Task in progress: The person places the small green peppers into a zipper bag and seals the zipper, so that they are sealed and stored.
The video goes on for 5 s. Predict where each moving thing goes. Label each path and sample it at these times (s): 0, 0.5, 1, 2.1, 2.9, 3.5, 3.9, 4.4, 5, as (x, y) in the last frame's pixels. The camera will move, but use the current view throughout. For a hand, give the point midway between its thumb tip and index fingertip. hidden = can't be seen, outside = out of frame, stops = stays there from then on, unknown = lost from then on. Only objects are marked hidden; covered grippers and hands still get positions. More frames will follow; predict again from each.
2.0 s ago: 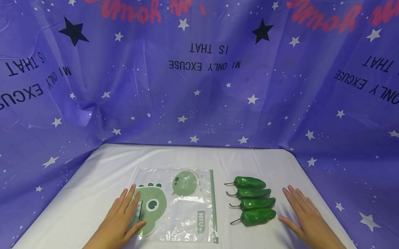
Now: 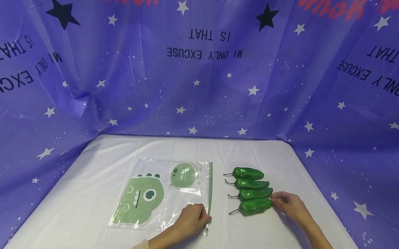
clear zipper bag with green dinosaur print: (164, 193) (164, 193) (165, 193) (160, 189) stops
green pepper: (255, 205) (255, 206) (252, 205) (248, 178) (225, 169) (222, 165) (219, 162) (217, 164) (211, 163)
left hand: (207, 220) (207, 218) (206, 218) (192, 206) (195, 198) (198, 195) (199, 194) (192, 185) (195, 181)
right hand: (272, 200) (270, 202) (270, 206) (263, 183) (239, 172) (237, 166) (234, 164) (232, 164) (224, 160)

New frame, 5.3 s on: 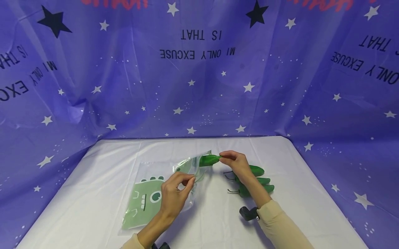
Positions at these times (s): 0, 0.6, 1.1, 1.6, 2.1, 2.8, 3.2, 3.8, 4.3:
green pepper: (205, 160) (199, 161) (195, 163) (196, 163) (193, 166) (190, 171) (190, 170) (192, 167) (191, 166)
right hand: (219, 157) (212, 156) (207, 158) (208, 159) (206, 165) (200, 169) (201, 169) (204, 165) (231, 161)

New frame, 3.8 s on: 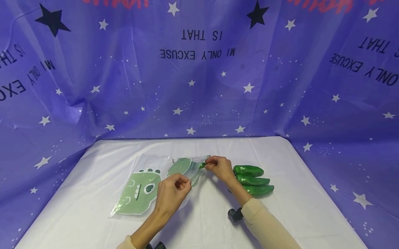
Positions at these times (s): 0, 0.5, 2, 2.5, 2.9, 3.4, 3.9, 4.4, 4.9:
green pepper: (257, 190) (257, 190) (250, 187) (232, 164) (221, 163) (211, 165) (204, 163) (200, 163) (196, 164)
right hand: (204, 165) (231, 161) (269, 186) (251, 164) (238, 161) (226, 162) (218, 160) (214, 159) (208, 159)

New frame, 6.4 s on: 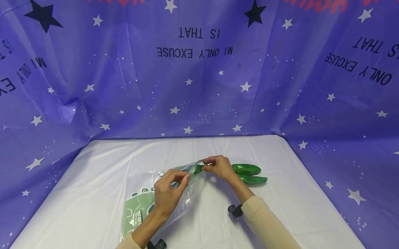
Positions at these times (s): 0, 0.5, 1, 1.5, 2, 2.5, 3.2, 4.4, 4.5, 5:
clear zipper bag with green dinosaur print: (153, 194) (152, 192) (158, 193) (160, 191) (160, 192) (160, 191) (158, 191) (152, 192) stops
green pepper: (191, 170) (191, 168) (184, 175) stops
green pepper: (246, 169) (246, 169) (246, 169) (246, 169) (246, 169) (246, 169) (246, 169) (243, 165) (243, 165) (246, 158)
left hand: (186, 178) (184, 187) (188, 195) (192, 202) (190, 194) (190, 194) (187, 191) (181, 183) stops
right hand: (201, 166) (201, 165) (201, 182) (202, 184) (203, 184) (204, 178) (258, 165) (258, 167) (258, 167) (260, 160)

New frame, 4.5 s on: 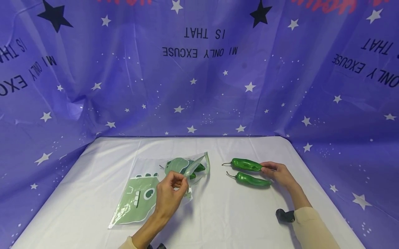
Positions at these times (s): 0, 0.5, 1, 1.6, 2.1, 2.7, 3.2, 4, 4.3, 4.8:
clear zipper bag with green dinosaur print: (155, 189) (155, 189) (157, 190) (156, 191) (159, 190) (163, 190) (163, 191) (162, 193) stops
green pepper: (246, 165) (247, 158) (228, 156) (211, 159) (207, 159) (202, 161) (199, 161) (195, 164) (195, 166) (195, 170)
left hand: (183, 181) (183, 180) (186, 177) (187, 176) (191, 176) (195, 176) (196, 176) (195, 177) stops
right hand: (261, 168) (263, 161) (244, 156) (226, 158) (221, 156) (214, 156) (209, 157) (204, 162) (204, 163) (236, 161)

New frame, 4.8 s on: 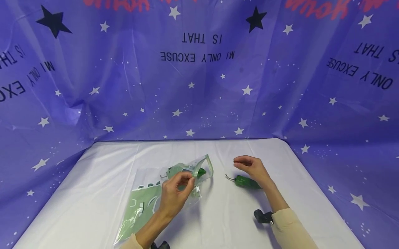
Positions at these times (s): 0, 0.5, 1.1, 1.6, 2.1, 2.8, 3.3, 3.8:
green pepper: (248, 183) (248, 183) (249, 183) (243, 176) (230, 172) (210, 170) (200, 172) (194, 173)
right hand: (234, 163) (270, 180) (265, 184) (263, 178) (248, 171) (223, 166) (210, 168) (206, 169)

